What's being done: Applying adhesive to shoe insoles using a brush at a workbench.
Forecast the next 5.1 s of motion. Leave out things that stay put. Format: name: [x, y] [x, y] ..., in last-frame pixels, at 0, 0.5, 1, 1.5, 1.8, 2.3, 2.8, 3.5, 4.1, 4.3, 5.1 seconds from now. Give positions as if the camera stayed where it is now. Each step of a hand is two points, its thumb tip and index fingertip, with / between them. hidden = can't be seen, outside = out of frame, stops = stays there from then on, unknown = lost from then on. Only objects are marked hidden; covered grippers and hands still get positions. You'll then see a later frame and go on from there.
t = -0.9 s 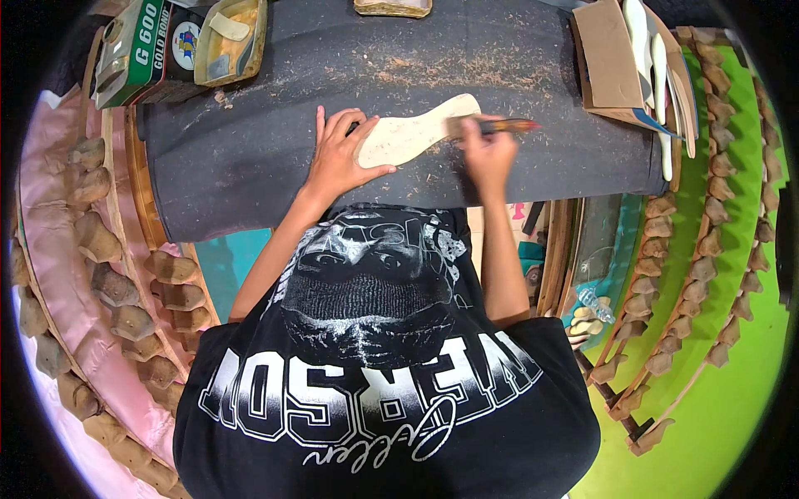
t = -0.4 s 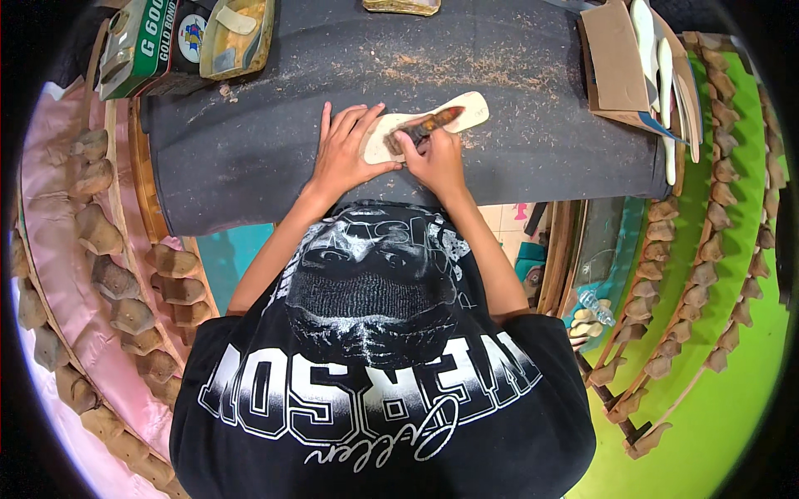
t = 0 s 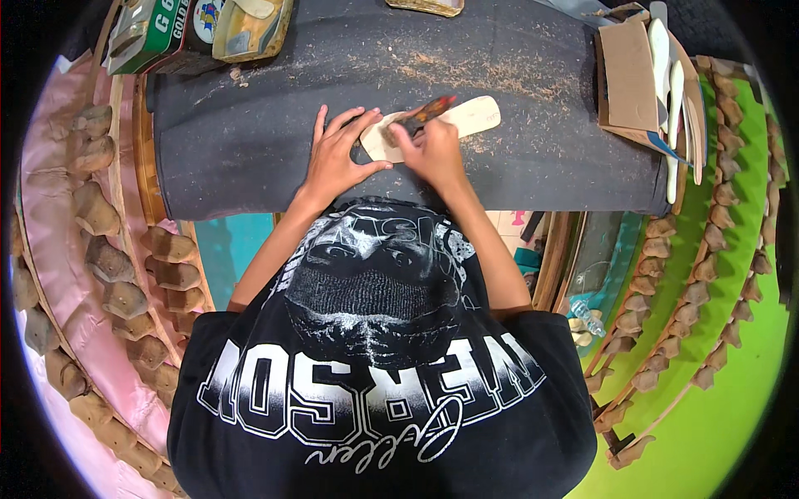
red-brown handled glue brush: [421, 116] [442, 102] [441, 104] [436, 133] [503, 113] [522, 118] [530, 109] outside outside stops
cream shoe insole: [424, 127] [421, 130] [422, 130] [427, 127] [425, 128] [429, 130] [428, 132] [431, 138] stops
left hand: [388, 166]/[377, 112] [391, 167]/[380, 110] [392, 165]/[378, 106] [389, 164]/[377, 109] [388, 165]/[378, 110] [390, 166]/[380, 113] [390, 167]/[380, 116] [402, 61]/[397, 21] [410, 29]/[399, 3] [412, 28]/[402, 6] [403, 177]/[383, 127]
right hand: [403, 121]/[413, 119] [402, 112]/[413, 112] [415, 111]/[422, 112] [423, 131]/[435, 128] [471, 110]/[478, 121] [487, 112]/[492, 114] [499, 104]/[503, 106] outside outside [452, 4]/[469, 2] [471, 135]/[478, 111]

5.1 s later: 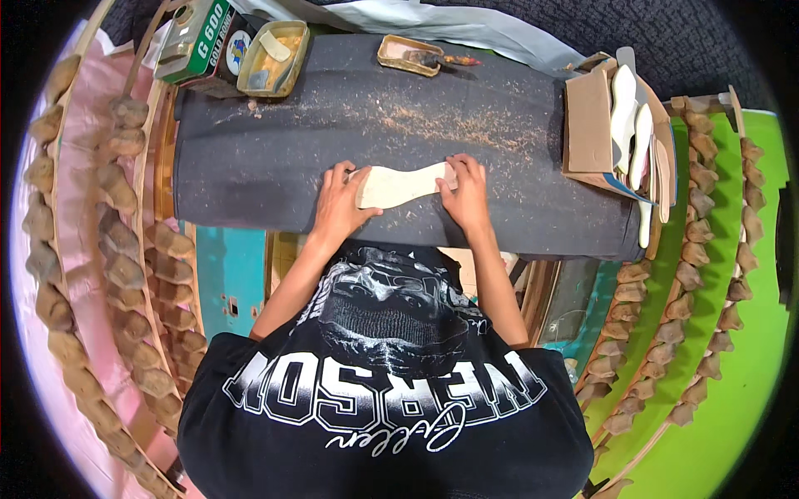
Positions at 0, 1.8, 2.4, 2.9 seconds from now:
cream shoe insole: [407, 185] [328, 357] [326, 338] [323, 329]
left hand: [379, 214]/[366, 169] [315, 374]/[303, 367] [303, 346]/[293, 337] [304, 339]/[293, 330]
right hand: [442, 181]/[449, 160] [365, 337]/[357, 326] [367, 335]/[366, 327] [364, 333]/[360, 320]

